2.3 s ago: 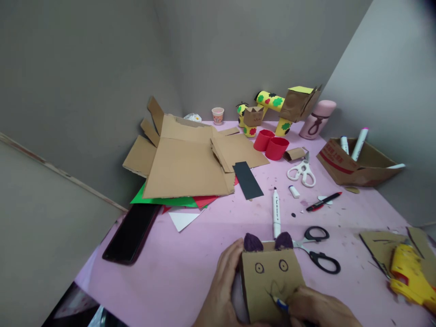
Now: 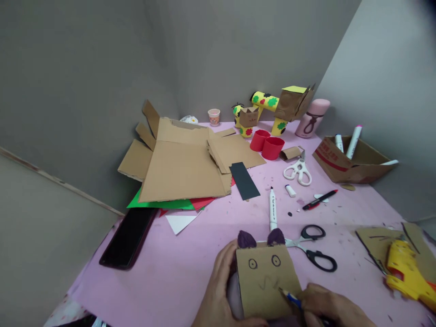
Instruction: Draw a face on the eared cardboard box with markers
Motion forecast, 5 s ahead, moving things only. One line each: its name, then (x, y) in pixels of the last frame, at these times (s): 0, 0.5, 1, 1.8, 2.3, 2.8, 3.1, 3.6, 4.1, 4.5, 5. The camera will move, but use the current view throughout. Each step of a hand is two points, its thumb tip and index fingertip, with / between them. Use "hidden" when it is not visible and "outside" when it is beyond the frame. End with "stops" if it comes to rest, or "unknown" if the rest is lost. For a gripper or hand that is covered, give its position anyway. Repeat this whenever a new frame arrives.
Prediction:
cardboard box with purple ears and a face: (266, 279) (267, 280) (264, 274) (272, 202) (261, 201) stops
blue patterned pencil: hidden hidden hidden (311, 212) (320, 224) (327, 267) (334, 252) (277, 233) stops
left hand: outside/(237, 245) outside/(236, 243) (252, 316)/(229, 241) (261, 203)/(248, 173) (249, 201)/(240, 173) (236, 202)/(231, 171) (233, 201)/(226, 171) (237, 202)/(225, 171) (239, 207)/(229, 172) stops

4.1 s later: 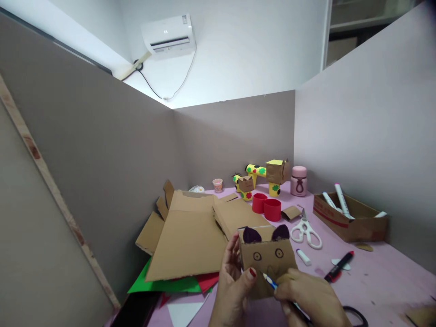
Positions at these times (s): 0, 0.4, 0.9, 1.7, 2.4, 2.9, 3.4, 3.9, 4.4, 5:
cardboard box with purple ears and a face: (269, 266) (269, 267) (267, 266) (267, 266) (266, 265) (266, 265) (266, 263) (261, 263) (266, 256) (260, 257)
blue patterned pencil: (294, 306) (295, 306) (294, 308) (292, 305) (292, 305) (289, 303) (327, 287) (313, 279) (319, 275) (339, 258)
left hand: (249, 270)/(237, 235) (251, 267)/(236, 234) (249, 266)/(236, 235) (249, 265)/(235, 234) (247, 263)/(234, 234) (247, 264)/(234, 235) (245, 260)/(235, 235) (251, 262)/(235, 239) (263, 282)/(240, 235) (259, 276)/(236, 234)
right hand: (287, 293)/(279, 308) (290, 295)/(282, 309) (285, 291)/(282, 309) (282, 287)/(282, 310) (291, 295)/(284, 310) (285, 290)/(284, 312) (312, 284)/(305, 274) (278, 252)/(285, 243) (280, 244)/(283, 242) (324, 244)/(319, 235)

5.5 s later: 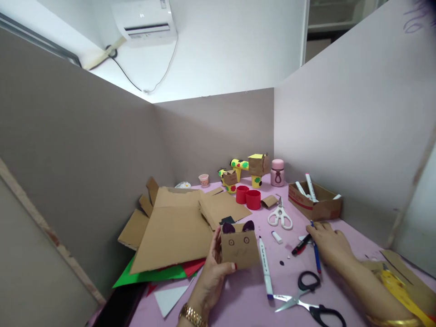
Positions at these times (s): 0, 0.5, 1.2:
white marker with purple end: (265, 268) (265, 268) (272, 262)
right hand: (310, 239)/(309, 233) (282, 249)/(265, 248) (279, 256)/(263, 256)

